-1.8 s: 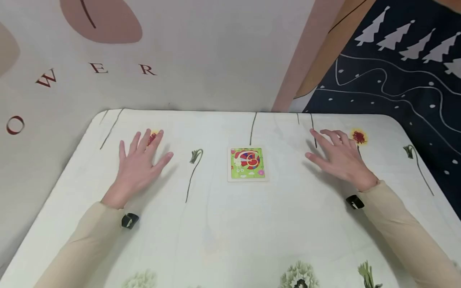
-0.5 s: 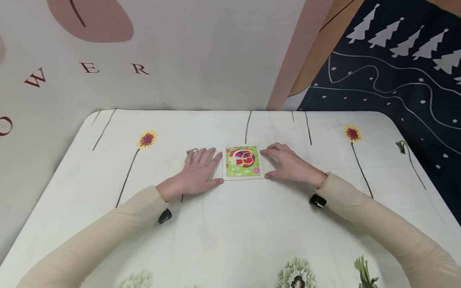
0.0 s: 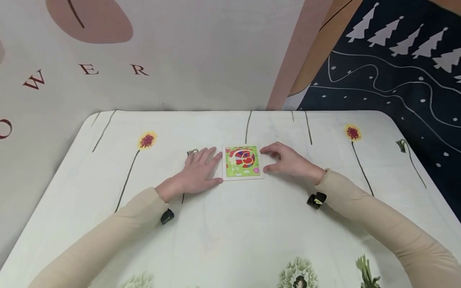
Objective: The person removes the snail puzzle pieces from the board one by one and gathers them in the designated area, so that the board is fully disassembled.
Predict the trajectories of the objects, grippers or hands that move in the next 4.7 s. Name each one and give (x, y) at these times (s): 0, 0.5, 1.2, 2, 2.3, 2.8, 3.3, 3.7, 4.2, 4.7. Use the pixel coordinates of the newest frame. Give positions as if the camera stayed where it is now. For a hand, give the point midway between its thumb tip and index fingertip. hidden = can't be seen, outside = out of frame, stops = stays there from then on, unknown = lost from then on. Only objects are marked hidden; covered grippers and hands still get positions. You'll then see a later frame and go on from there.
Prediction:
wooden snail puzzle board: (243, 162) (240, 162) (235, 156) stops
right hand: (256, 161) (255, 160) (250, 152) (252, 145) (246, 144) (234, 148) (222, 145) (217, 145) stops

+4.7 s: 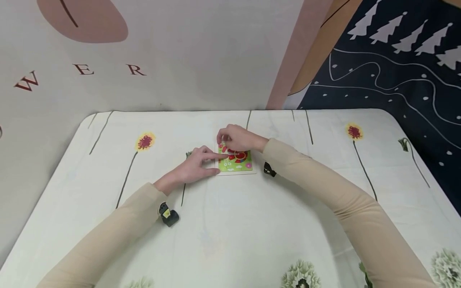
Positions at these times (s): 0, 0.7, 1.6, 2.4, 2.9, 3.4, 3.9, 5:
green and red corner puzzle piece: (223, 147) (223, 147) (223, 147) (224, 147) (224, 146) (225, 145) (226, 146) (240, 148)
right hand: (217, 145) (217, 144) (215, 144) (214, 143) (213, 143) (212, 142) (215, 139) (233, 138)

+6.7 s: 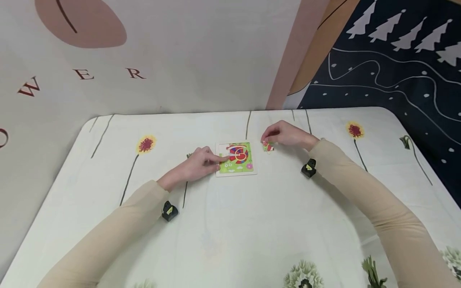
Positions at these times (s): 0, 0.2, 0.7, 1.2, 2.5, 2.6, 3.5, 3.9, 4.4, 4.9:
left hand: (217, 164) (217, 164) (217, 164) (218, 163) (226, 164) stops
right hand: (258, 141) (258, 141) (258, 139) (261, 135) (239, 140) (237, 140) (225, 144) (222, 147) (224, 147) (226, 146)

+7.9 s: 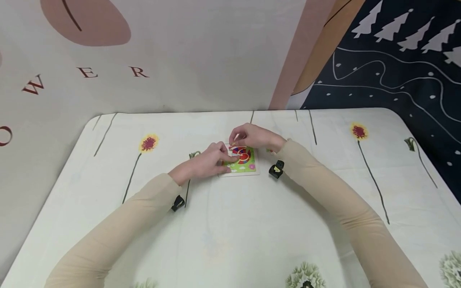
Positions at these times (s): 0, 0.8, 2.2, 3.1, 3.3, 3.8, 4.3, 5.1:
red and purple edge puzzle piece: (238, 149) (238, 148) (253, 142) (275, 141) (280, 142) (286, 145) stops
right hand: (227, 145) (228, 142) (241, 134) (266, 134) (270, 134) (276, 137) (276, 138) (277, 142)

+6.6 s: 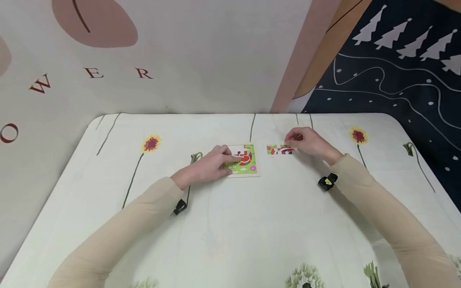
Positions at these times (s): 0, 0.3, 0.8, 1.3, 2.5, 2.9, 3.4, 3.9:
right hand: (280, 142) (272, 143) (259, 144) (248, 144) (245, 146) stops

